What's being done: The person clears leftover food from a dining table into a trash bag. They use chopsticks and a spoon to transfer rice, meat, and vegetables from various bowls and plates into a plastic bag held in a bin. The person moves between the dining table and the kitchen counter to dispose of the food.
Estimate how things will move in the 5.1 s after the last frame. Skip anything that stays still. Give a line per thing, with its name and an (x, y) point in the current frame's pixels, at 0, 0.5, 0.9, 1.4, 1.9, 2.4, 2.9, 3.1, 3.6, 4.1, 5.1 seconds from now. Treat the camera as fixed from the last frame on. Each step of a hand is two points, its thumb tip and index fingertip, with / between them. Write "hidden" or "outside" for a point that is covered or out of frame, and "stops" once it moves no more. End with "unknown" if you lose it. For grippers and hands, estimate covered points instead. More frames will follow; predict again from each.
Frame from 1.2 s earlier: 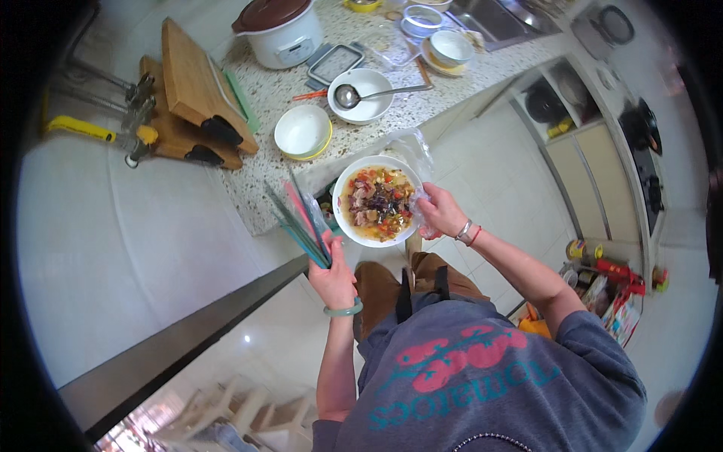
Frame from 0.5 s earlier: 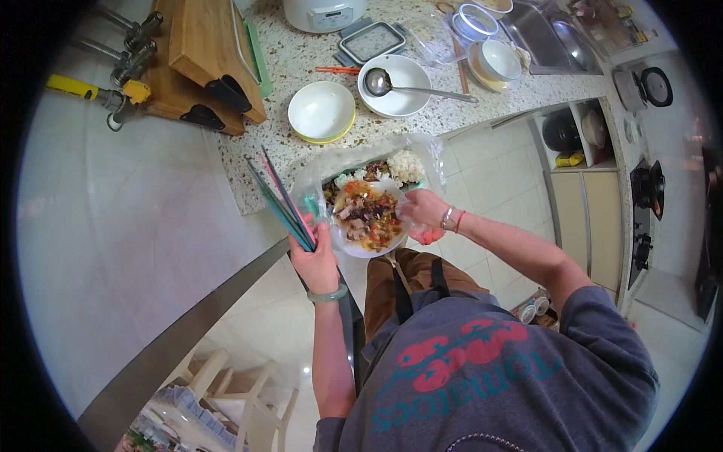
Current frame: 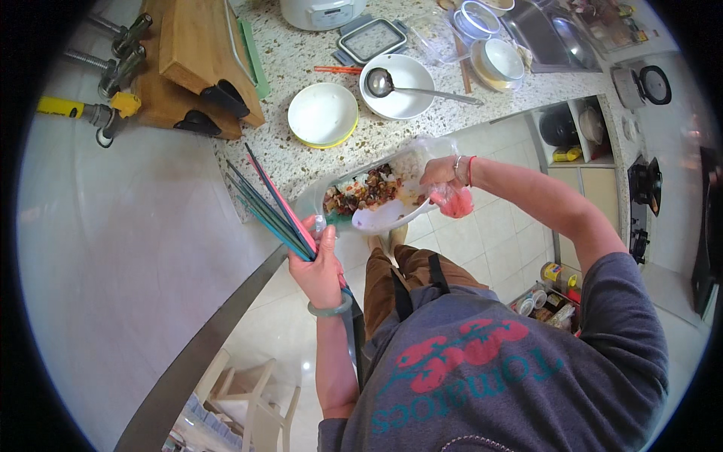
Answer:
white floral plate: (392, 208) (389, 209) (400, 210) (399, 208) (509, 100) (561, 63) (552, 57) (553, 55) (548, 50) (542, 54) (409, 248)
bunch of teal and pink chopsticks: (280, 215) (283, 207) (283, 204) (290, 200) (454, 74) (495, 76) (469, 66) (466, 50) (458, 43) (465, 65) (465, 65)
small clear plastic bag with pink scraps: (452, 201) (449, 207) (453, 211) (451, 214) (532, 144) (574, 109) (567, 100) (568, 98) (563, 93) (560, 92) hidden
left hand: (326, 230)/(315, 222) (329, 222)/(316, 214) (333, 222)/(319, 213) (340, 220)/(328, 212) (491, 90)/(490, 94) (520, 90)/(516, 96) (488, 82)/(482, 83) (484, 64)/(472, 59) (470, 63)/(458, 42) (522, 64)/(508, 55) (424, 301)/(399, 288)
right hand: (419, 192)/(423, 196) (424, 198)/(428, 203) (430, 202)/(439, 206) (436, 194)/(431, 195) (539, 110)/(527, 107) (580, 83)/(572, 81) (571, 73)/(563, 72) (572, 71)/(564, 69) (568, 66)/(558, 64) (566, 65)/(555, 63) (388, 203)/(375, 202)

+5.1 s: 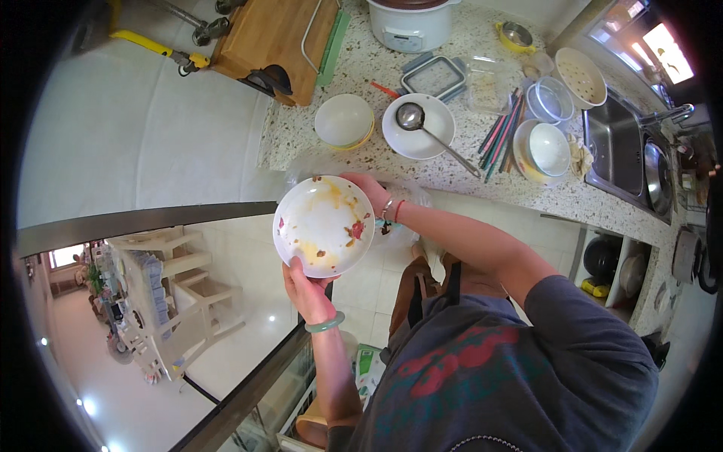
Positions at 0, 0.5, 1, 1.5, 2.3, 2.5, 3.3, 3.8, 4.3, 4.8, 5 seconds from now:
white floral plate: (324, 226) (315, 215) (320, 192) (446, 140) (586, 159) (577, 156) (537, 145) (543, 158) stops
small white bowl: (549, 149) (549, 149) (549, 149) (549, 149) (543, 131) (536, 107) (554, 84) (551, 91) (561, 103) stops
left hand: (294, 257)/(296, 244) (278, 233)/(283, 225) (285, 209)/(290, 202) (409, 141)/(410, 133) (531, 137)/(528, 124) (526, 118)/(519, 105) (549, 86)/(540, 79) (547, 91)/(536, 82) (559, 111)/(542, 95) (338, 244)/(323, 255) (335, 245)/(347, 245)
right hand: (342, 193)/(334, 186) (354, 207)/(342, 198) (367, 185)/(363, 174) (504, 139)/(494, 142) (617, 172)/(610, 170) (609, 170)/(603, 167) (572, 145)/(573, 151) (586, 113)/(580, 123) (566, 132)/(564, 149) (418, 220)/(432, 239) (417, 204)/(426, 227)

